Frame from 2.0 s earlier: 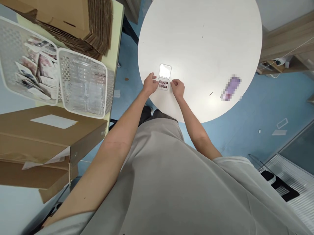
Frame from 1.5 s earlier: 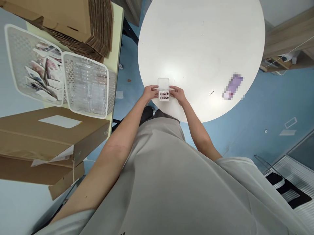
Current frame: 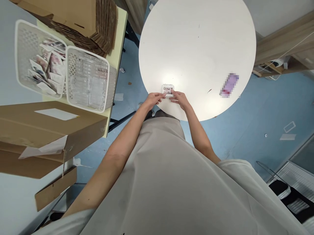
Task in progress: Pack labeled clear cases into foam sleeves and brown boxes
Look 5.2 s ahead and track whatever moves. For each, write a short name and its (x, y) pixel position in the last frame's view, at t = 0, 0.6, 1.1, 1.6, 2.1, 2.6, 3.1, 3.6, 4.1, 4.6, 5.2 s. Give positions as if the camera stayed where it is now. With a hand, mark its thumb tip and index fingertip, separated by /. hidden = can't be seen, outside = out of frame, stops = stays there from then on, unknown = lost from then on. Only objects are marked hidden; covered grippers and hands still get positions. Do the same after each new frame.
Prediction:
small clear plastic case with label: (168, 90) (169, 92) (165, 82) (160, 68) stops
white foam wrapping sheet: hidden hidden hidden hidden hidden hidden (28, 134) (1, 142) outside (125, 95) (189, 94)
left hand: (168, 93)/(165, 97) (169, 95)/(165, 99) (159, 88)/(159, 96) (138, 91)/(145, 98) (116, 100)/(129, 100) outside/(23, 152) (22, 178)/(25, 157) (23, 179)/(25, 158) outside (106, 121)/(8, 66) (183, 98)/(175, 98)
right hand: (169, 88)/(170, 93) (169, 92)/(172, 100) (166, 84)/(169, 90) (161, 72)/(163, 76) (146, 75)/(149, 74) outside (28, 135)/(21, 127) outside outside (181, 77)/(176, 72) (212, 72)/(215, 67)

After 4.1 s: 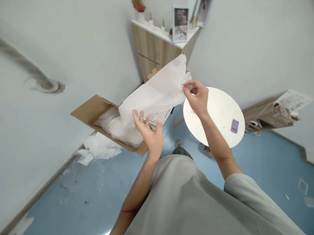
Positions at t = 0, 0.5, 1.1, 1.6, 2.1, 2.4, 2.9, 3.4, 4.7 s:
white foam wrapping sheet: (155, 95) (221, 97) (220, 117) (211, 119) (207, 121) (207, 122) (208, 119) (209, 118) (210, 118)
left hand: (159, 118)/(132, 108) (211, 105)/(195, 86) (220, 116)/(212, 119) (203, 118)/(201, 120) (198, 122)/(196, 124) (197, 124)/(196, 125) (198, 120)/(197, 121) (197, 124)/(195, 125) (197, 114)/(194, 107)
right hand: (184, 86)/(182, 86) (237, 94)/(234, 94) (231, 108)/(229, 108) (221, 112)/(220, 117) (214, 115)/(215, 118) (211, 126)/(212, 127) (214, 124)/(213, 126) (213, 132)/(212, 134) (214, 134)/(214, 136)

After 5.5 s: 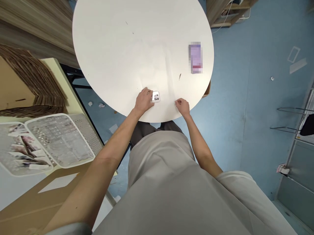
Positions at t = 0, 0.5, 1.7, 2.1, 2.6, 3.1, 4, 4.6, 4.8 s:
white foam wrapping sheet: (157, 78) (153, 77) (150, 77) (152, 79) (150, 78) (148, 77) (145, 74) stops
left hand: (153, 103)/(154, 93) (156, 102)/(154, 91) (148, 99)/(147, 99) (155, 97)/(158, 93) (160, 110)/(158, 95) (154, 109)/(157, 96) (149, 95)/(149, 94) (146, 88)/(144, 89) (149, 84)/(149, 79)
right hand: (176, 101)/(176, 103) (161, 103)/(160, 105) (156, 96)/(159, 100) (156, 96)/(163, 101) (157, 95)/(161, 99) (154, 107)/(154, 92) (155, 92)/(157, 93) (152, 84)/(157, 85) (148, 85)/(148, 83)

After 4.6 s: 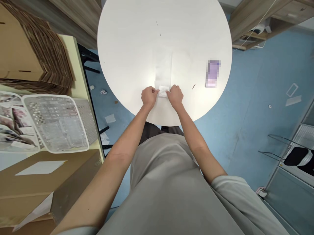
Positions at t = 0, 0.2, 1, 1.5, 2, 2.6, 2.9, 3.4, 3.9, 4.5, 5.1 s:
white foam wrapping sheet: (164, 76) (164, 76) (163, 91) (163, 90) (164, 87) (164, 85) (164, 92) (162, 95) (163, 94) (160, 95) (150, 89)
left hand: (158, 90)/(156, 90) (163, 87)/(163, 82) (161, 113)/(165, 102) (162, 106)/(163, 98) (158, 95)/(158, 99) (163, 100)/(168, 87) (161, 108)/(165, 95) (161, 102)/(160, 98) (160, 96)/(157, 97) (159, 103)/(157, 104) (148, 95)/(147, 92)
right hand: (165, 87)/(169, 89) (162, 88)/(161, 86) (166, 111)/(164, 104) (168, 105)/(165, 99) (166, 94)/(170, 97) (166, 97)/(164, 91) (165, 107)/(164, 96) (165, 101)/(166, 99) (167, 96)/(169, 97) (165, 92)/(159, 90) (154, 93)/(156, 91)

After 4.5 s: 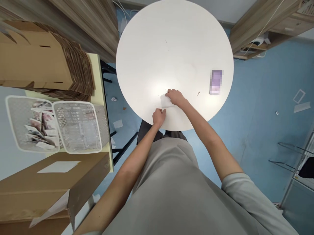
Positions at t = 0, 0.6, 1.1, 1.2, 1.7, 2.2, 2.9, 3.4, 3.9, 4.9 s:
white foam wrapping sheet: (167, 101) (159, 96) (136, 85) stops
brown cardboard mailer box: (33, 62) (33, 62) (33, 62) (33, 62) (33, 62) (44, 65) (44, 66) outside (151, 51) (171, 87)
left hand: (166, 109)/(164, 109) (156, 101)/(155, 98) (133, 92)/(134, 90) (133, 92)/(134, 90) (82, 71)/(69, 64) (78, 77)/(73, 78) (69, 75)/(74, 79) outside (143, 80)/(149, 76) (160, 109)/(164, 104)
right hand: (171, 99)/(166, 97) (161, 99)/(163, 98) (140, 88)/(142, 87) (140, 89)/(140, 87) (104, 85)/(105, 71) (85, 91)/(76, 74) (85, 89)/(81, 80) (81, 91)/(78, 84) (163, 100)/(165, 92) (175, 86)/(179, 77)

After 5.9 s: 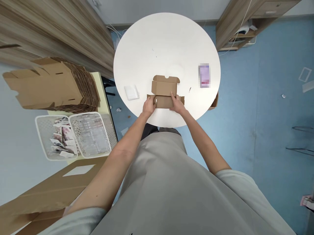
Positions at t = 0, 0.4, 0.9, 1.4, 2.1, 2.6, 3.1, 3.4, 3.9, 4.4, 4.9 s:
left hand: (154, 105)/(156, 97) (153, 104)/(150, 96) (158, 103)/(156, 102) (157, 104)/(155, 104) (157, 107)/(156, 104) (158, 106)/(157, 104) (159, 106)/(158, 105) (159, 107)/(158, 105) (158, 108)/(158, 106) (135, 94)/(127, 94) (135, 95)/(132, 90)
right hand: (169, 110)/(171, 91) (170, 110)/(170, 92) (170, 111)/(170, 92) (170, 111)/(170, 93) (167, 111)/(169, 93) (184, 103)/(183, 104) (173, 105)/(173, 107) (176, 105)/(175, 105) (177, 105)/(176, 106) (178, 109)/(181, 111) (176, 114)/(179, 113)

